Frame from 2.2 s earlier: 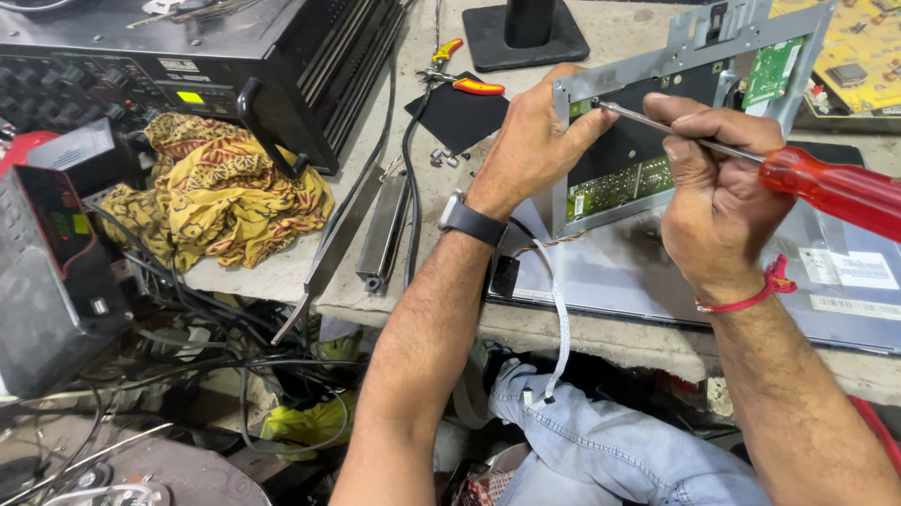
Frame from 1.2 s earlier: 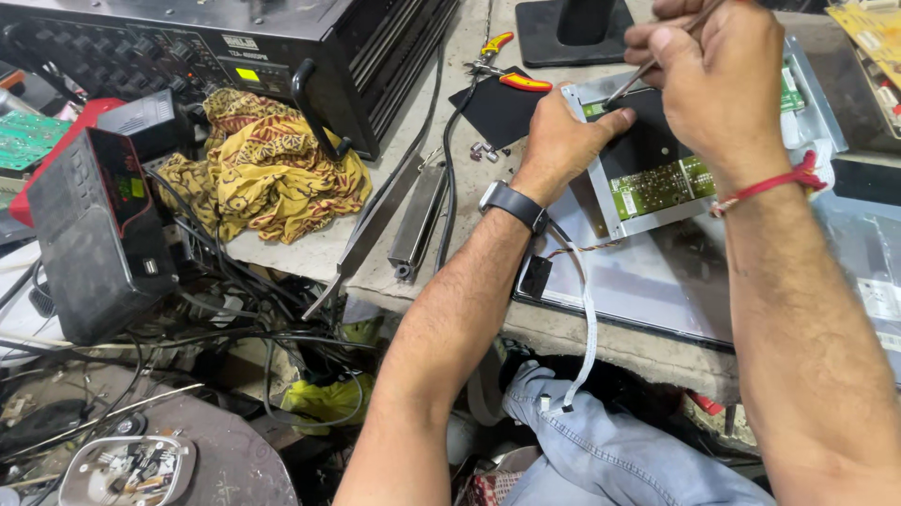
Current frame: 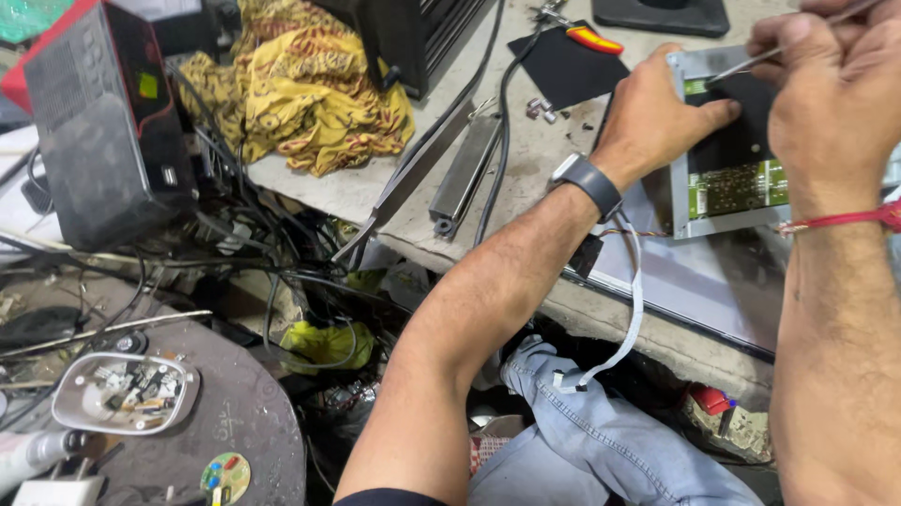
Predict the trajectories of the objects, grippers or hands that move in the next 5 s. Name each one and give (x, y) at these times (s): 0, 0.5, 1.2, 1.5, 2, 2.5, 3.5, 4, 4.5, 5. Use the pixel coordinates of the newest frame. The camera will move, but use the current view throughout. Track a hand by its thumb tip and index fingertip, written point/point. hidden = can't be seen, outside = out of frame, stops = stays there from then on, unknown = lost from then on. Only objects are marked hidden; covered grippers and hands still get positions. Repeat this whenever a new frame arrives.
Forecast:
red-handled screwdriver: (795, 42) (683, 58) (582, 72) (551, 77) (745, 88) outside outside outside (900, 154) (898, 145)
metal chassis with circuit boards: (760, 138) (792, 200) (828, 129) (813, 146) (817, 139) (851, 126) (821, 144) (824, 147) (801, 141) (828, 142)
left hand: (726, 111)/(689, 70) (802, 130)/(787, 59) (814, 143)/(770, 80) (766, 138)/(723, 56) (732, 88)/(730, 30) (784, 110)/(770, 35) (754, 105)/(739, 57) (762, 107)/(741, 58) (749, 108)/(718, 65) (774, 109)/(748, 59)
right hand: (800, 26)/(802, 13) (688, 57)/(692, 42) (601, 139)/(616, 115) (593, 102)/(599, 83) outside outside (888, 148)/outside outside (832, 163)/(844, 163) (825, 155)/(832, 160)

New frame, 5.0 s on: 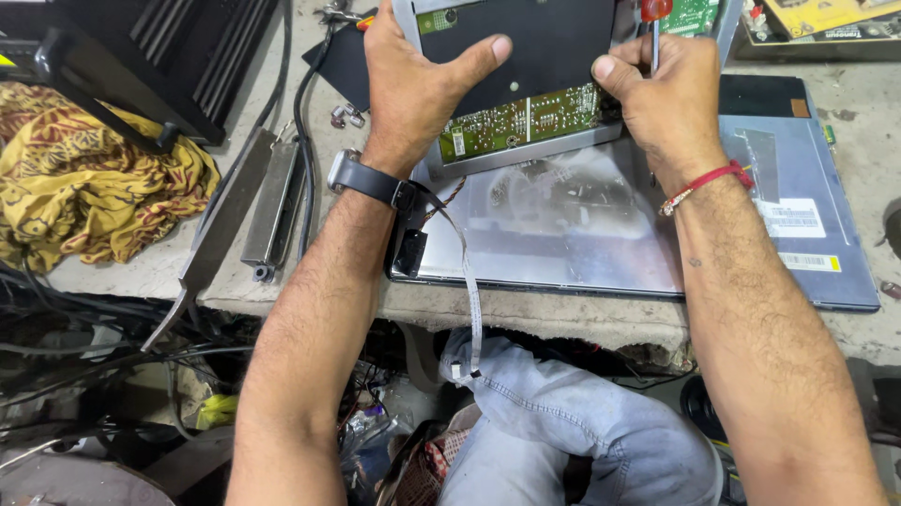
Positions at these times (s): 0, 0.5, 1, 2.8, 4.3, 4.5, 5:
red-handled screwdriver: (655, 35) (648, 18) hidden hidden (652, 63) (656, 60) (671, 77)
metal chassis with circuit boards: (566, 59) (575, 28) (558, 38) (573, 40) stops
left hand: (501, 44)/outside (499, 37)/outside (538, 34)/outside (527, 24)/outside (516, 31)/outside (522, 35)/outside (514, 37)/outside

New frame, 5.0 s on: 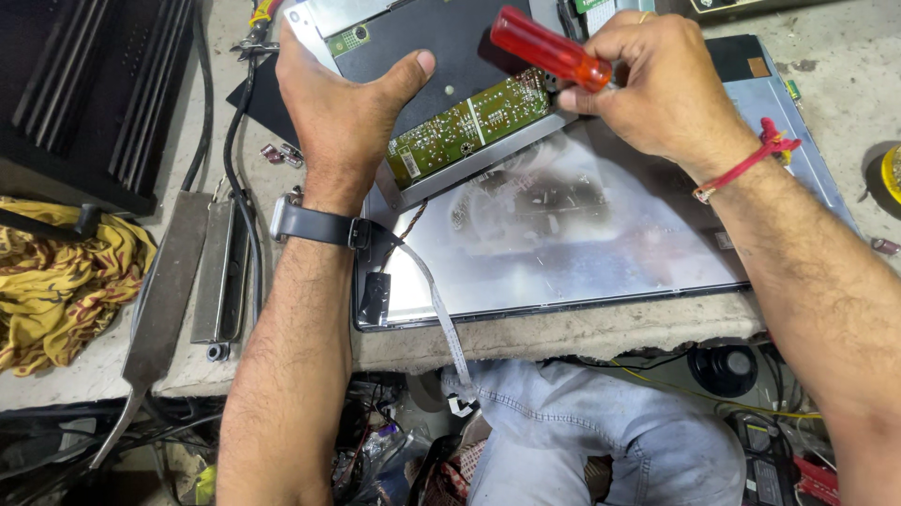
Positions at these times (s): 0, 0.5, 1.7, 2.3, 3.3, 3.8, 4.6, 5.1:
red-handled screwdriver: (597, 74) (579, 85) (581, 76) (571, 77) (763, 88) (721, 49) (710, 55) (692, 63)
metal chassis with circuit boards: (483, 56) (474, 57) (474, 62) (469, 63) (480, 78) stops
left hand: (421, 61)/(342, 7) (418, 61)/(346, 16) (415, 61)/(360, 43) (408, 64)/(340, 42) (419, 64)/(391, 66) (418, 70)/(395, 74) stops
right hand: (559, 102)/(569, 81) (549, 124)/(550, 100) (550, 115)/(555, 95) (545, 113)/(548, 90) (650, 102)/(672, 95) (598, 90)/(621, 79) (588, 94)/(609, 81) (585, 97)/(594, 89)

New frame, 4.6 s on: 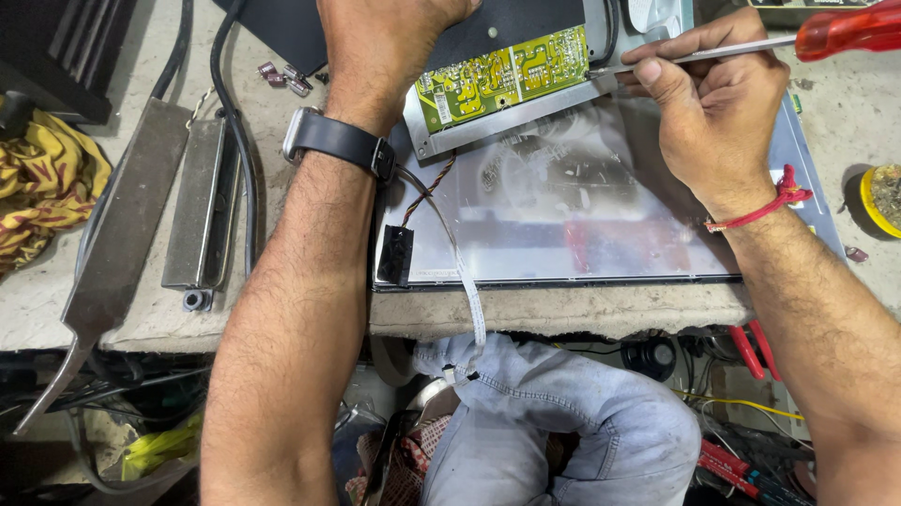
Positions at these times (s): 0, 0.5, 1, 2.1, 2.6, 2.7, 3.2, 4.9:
red-handled screwdriver: (791, 39) (773, 45) (748, 61) outside outside (700, 15) (625, 39) outside
metal chassis with circuit boards: (535, 17) (534, 18) (533, 21) (532, 9) (526, 7) (533, 13) (534, 15) outside
left hand: outside outside outside/(439, 2) outside outside outside outside outside
right hand: (651, 62)/(677, 51) (647, 65)/(662, 56) (626, 70)/(658, 68) (664, 1)/outside (657, 9)/(660, 5) outside/(652, 8) outside/(663, 16) outside

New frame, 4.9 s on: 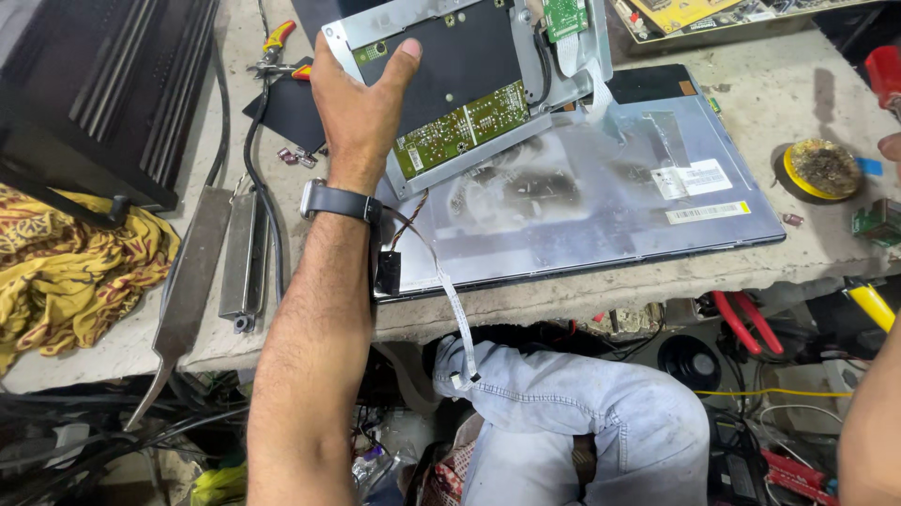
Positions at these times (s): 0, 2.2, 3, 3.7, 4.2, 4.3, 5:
metal chassis with circuit boards: (476, 73) (577, 132) (576, 158) (570, 154) stops
twisted wire with white connector: (417, 212) (417, 212) (419, 167) hidden hidden hidden hidden
left hand: (412, 47)/(374, 32) (358, 135)/(347, 132) (383, 117)/(401, 123) (423, 146)/(426, 135) (430, 144)/(433, 135) (432, 145)/(434, 137) (425, 149)/(435, 137)
right hand: (863, 119)/(885, 94) (724, 134)/(704, 134) (696, 175)/(699, 154) (692, 172)/(703, 146) stops

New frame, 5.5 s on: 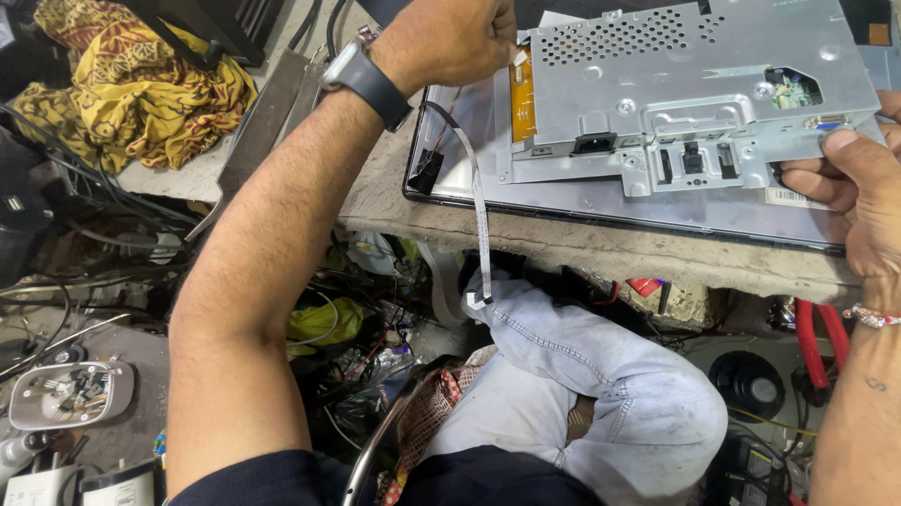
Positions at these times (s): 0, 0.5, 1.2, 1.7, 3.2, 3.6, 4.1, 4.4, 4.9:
metal chassis with circuit boards: (690, 87) (691, 84) (692, 83) (680, 82) (688, 90) (690, 98) (687, 105) (685, 110) (680, 120)
white flat ribbon cable: (480, 204) (480, 204) (480, 204) (480, 204) (480, 204) (480, 204) (480, 204) (480, 204) (545, 206)
twisted wire with white connector: hidden hidden (492, 108) (485, 102) hidden hidden hidden hidden (484, 132)
left hand: (504, 43)/(503, 45) (518, 26)/(523, 47) (490, 37)/(504, 23) (508, 53)/(508, 44) (517, 68)/(518, 65) (508, 79)/(515, 73) unknown
right hand: (842, 150)/(864, 106) (839, 148)/(856, 111) (840, 147)/(846, 114) (830, 150)/(847, 110) (830, 140)/(812, 127) (844, 149)/(819, 134) unknown

